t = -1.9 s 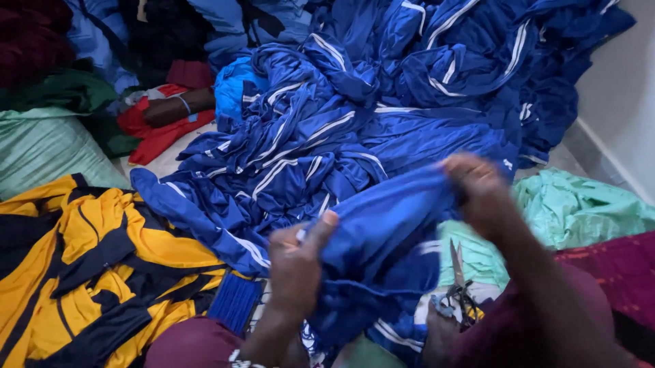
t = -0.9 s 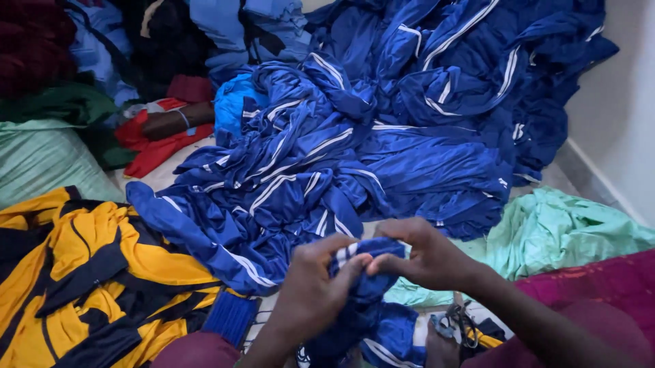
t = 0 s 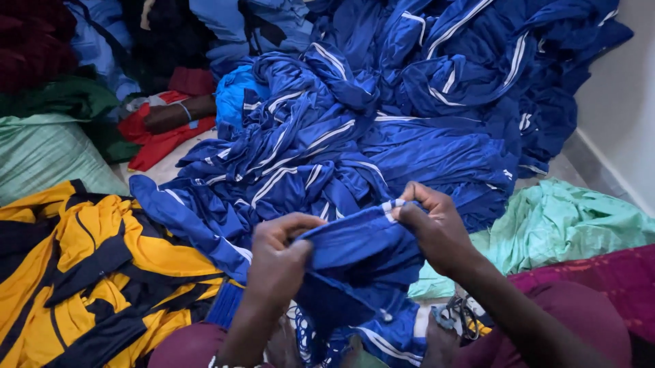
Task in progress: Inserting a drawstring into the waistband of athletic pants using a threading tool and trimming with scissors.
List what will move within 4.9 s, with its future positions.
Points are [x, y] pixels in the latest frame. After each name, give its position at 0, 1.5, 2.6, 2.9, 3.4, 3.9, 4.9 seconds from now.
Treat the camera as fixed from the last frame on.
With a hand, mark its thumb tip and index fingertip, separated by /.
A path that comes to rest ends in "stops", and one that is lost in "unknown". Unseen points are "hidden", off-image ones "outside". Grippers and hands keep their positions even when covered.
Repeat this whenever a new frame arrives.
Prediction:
blue track pants with white stripes: [360, 276] [373, 292] [375, 294] [382, 286] [376, 301] [371, 294] [333, 281]
left hand: [310, 249]/[331, 228] [353, 256]/[355, 252] [357, 259]/[359, 256] [360, 259]/[367, 250] [355, 257]/[358, 257] [354, 231]/[338, 269] [267, 218]/[271, 256]
right hand: [395, 212]/[398, 218] [363, 239]/[361, 229] [368, 240]/[368, 235] [386, 220]/[393, 229] [362, 240]/[373, 247] [397, 198]/[369, 232] [390, 263]/[393, 270]

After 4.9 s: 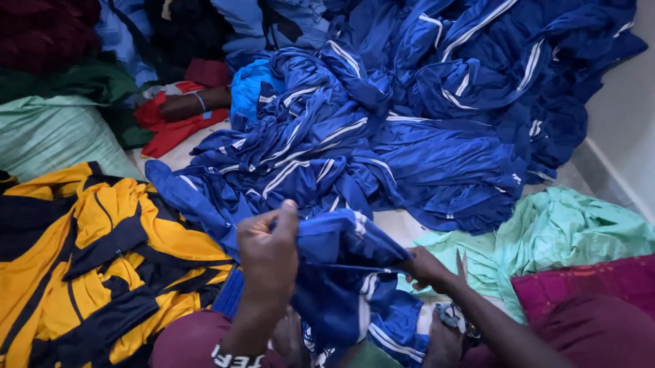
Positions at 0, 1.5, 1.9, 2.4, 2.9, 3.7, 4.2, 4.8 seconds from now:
blue track pants with white stripes: [343, 276] [381, 263] [386, 279] [391, 268] [398, 274] [392, 295] [389, 305] [392, 289]
thin metal threading tool: hidden hidden hidden hidden hidden hidden [370, 218] [414, 202]
left hand: [286, 206]/[289, 243] [328, 231]/[339, 218] [361, 232]/[367, 226] [341, 248]/[366, 226] [376, 227]/[382, 238] [385, 219]/[371, 190] [355, 216]/[368, 239] [368, 251]/[370, 215]
right hand: [398, 264]/[400, 271] [417, 200]/[421, 204] [385, 223]/[383, 209] [415, 206]/[418, 212] [415, 209]/[426, 213] [398, 201]/[384, 205] [381, 208]/[354, 206] [414, 193]/[384, 208]

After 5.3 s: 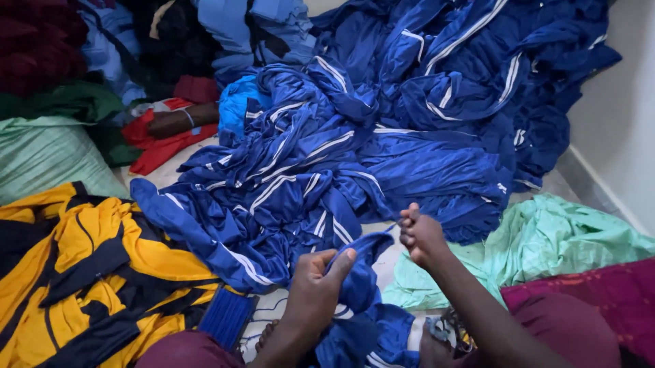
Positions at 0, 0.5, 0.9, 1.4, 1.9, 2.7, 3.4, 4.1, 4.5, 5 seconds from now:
blue track pants with white stripes: [366, 302] [326, 309] [344, 299] [361, 289] [368, 286] [358, 294] [330, 287] [325, 298] [345, 314] [344, 310]
large metal scissors: [456, 327] [456, 327] [456, 327] [456, 327] [456, 327] [456, 327] [456, 327] [456, 327] [445, 305] [443, 295]
thin metal threading tool: [397, 223] [396, 214] [394, 204] [391, 188] [405, 185] hidden hidden hidden hidden hidden
left hand: [349, 254]/[352, 279] [268, 238]/[275, 263] [319, 248]/[331, 235] [326, 253]/[332, 229] [334, 253]/[331, 245] [313, 255]/[327, 241] [258, 233]/[255, 238] [248, 230]/[252, 235] [329, 244]/[339, 262] [333, 251]/[332, 267]
right hand: [409, 210]/[402, 215] [428, 265]/[420, 275] [337, 255]/[356, 234] [383, 234]/[393, 208] [403, 228]/[408, 201] [384, 245]/[397, 234] [392, 254]/[408, 257] [439, 311]/[449, 319] [441, 333]/[452, 336] unknown

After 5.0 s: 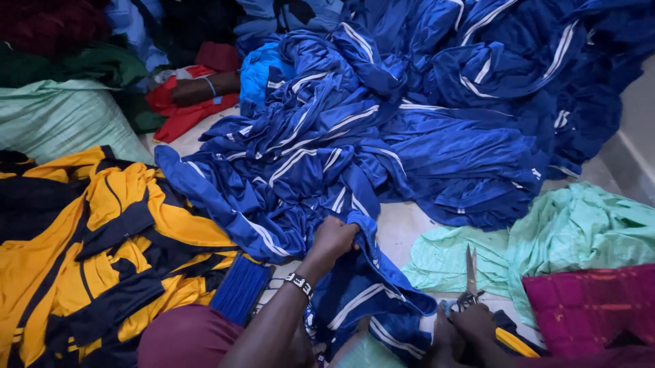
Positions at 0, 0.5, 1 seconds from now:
large metal scissors: [475, 291] [472, 281] [449, 247]
left hand: [357, 231]/[355, 247] [374, 246]/[367, 257] [360, 208]/[362, 198]

